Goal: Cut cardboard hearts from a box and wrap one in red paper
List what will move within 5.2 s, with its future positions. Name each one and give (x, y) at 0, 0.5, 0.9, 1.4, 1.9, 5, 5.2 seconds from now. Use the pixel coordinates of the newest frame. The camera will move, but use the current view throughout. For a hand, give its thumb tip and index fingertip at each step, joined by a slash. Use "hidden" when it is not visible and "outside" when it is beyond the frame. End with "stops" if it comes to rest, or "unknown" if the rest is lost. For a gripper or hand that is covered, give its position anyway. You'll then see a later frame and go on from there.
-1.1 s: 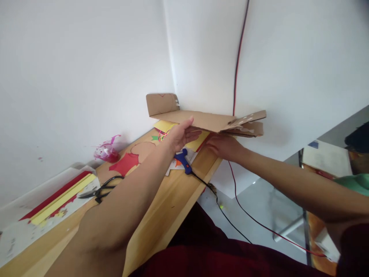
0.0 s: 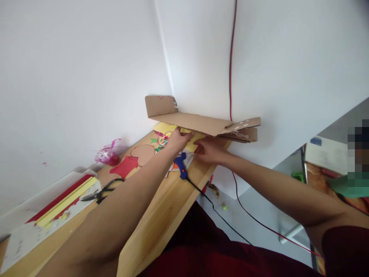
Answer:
large red paper sheet: hidden hidden (198, 138) (198, 138) (198, 138) (187, 144) (187, 144)
yellow paper sheet: (187, 139) (187, 137) (172, 130) (167, 125) (166, 123) (182, 133) (167, 128)
left hand: (194, 133)/(189, 130) (195, 138)/(194, 137) (197, 148)/(192, 138) (187, 127)/(186, 128) (184, 129)/(190, 126) (185, 144)/(189, 135) (185, 141)/(188, 133)

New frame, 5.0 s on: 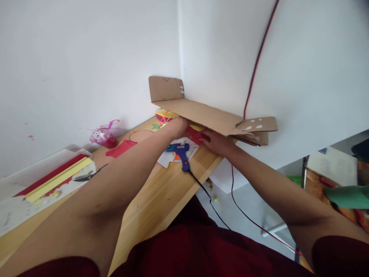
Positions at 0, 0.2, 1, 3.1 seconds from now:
flattened brown cardboard box: (209, 116) (209, 115) (204, 109) (211, 117)
yellow paper sheet: (187, 122) (172, 115) (185, 113) (166, 117)
left hand: (189, 136)/(194, 126) (190, 132)/(194, 124) (184, 127)/(185, 121) (195, 136)/(202, 126)
right hand: (200, 139)/(197, 133) (201, 132)/(199, 130) (201, 123)/(200, 123) (204, 135)/(204, 129)

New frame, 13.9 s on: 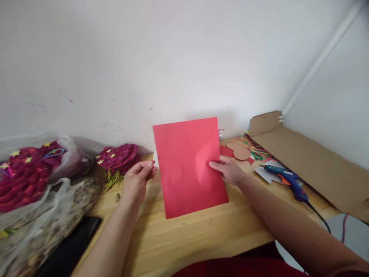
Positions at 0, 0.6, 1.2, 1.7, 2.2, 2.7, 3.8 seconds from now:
large red paper sheet: (190, 167) (195, 157) (189, 162) (187, 163) (188, 159) (188, 159) (167, 166)
left hand: (154, 164)/(152, 165) (157, 166)/(155, 164) (158, 167)/(155, 168) (155, 165)/(148, 168) (155, 163)/(153, 156) (150, 160)/(154, 157) (148, 159)/(145, 158)
right hand: (207, 163)/(204, 159) (211, 158)/(209, 155) (211, 163)/(210, 158) (210, 163)/(209, 159) (210, 162)/(208, 159) (211, 163)/(208, 159) (210, 153)/(210, 160)

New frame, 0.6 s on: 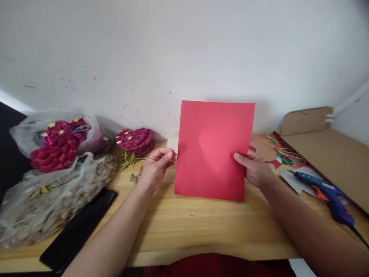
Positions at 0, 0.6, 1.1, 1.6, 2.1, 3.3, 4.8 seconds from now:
large red paper sheet: (214, 151) (208, 154) (206, 155) (206, 151) (206, 152) (182, 155) (174, 140)
large cardboard heart: (216, 185) (216, 185) (216, 185) (216, 185) (216, 185) (216, 185) (221, 147)
left hand: (174, 153)/(172, 151) (174, 154)/(171, 155) (171, 152)/(164, 154) (171, 150)/(169, 142) (167, 146)/(170, 144) (164, 145)/(162, 143) (149, 141)/(152, 138)

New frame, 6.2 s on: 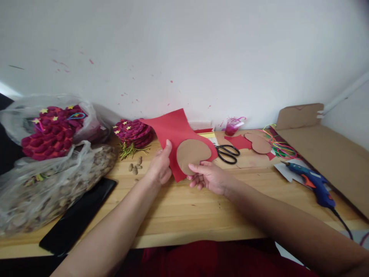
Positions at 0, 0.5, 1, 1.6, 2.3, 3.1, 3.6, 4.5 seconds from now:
large red paper sheet: (178, 140) (188, 142) (186, 141) (189, 145) (186, 143) stops
left hand: (173, 137)/(179, 140) (189, 149)/(186, 141) (183, 147)/(179, 137) (186, 153)/(182, 139) (185, 155)/(183, 143) (185, 154)/(183, 141) (186, 154)/(184, 142) (188, 157)/(186, 143)
right hand: (187, 165)/(190, 170) (188, 166)/(191, 177) (205, 154)/(197, 160) (213, 145)/(207, 143) (210, 147)/(209, 143) stops

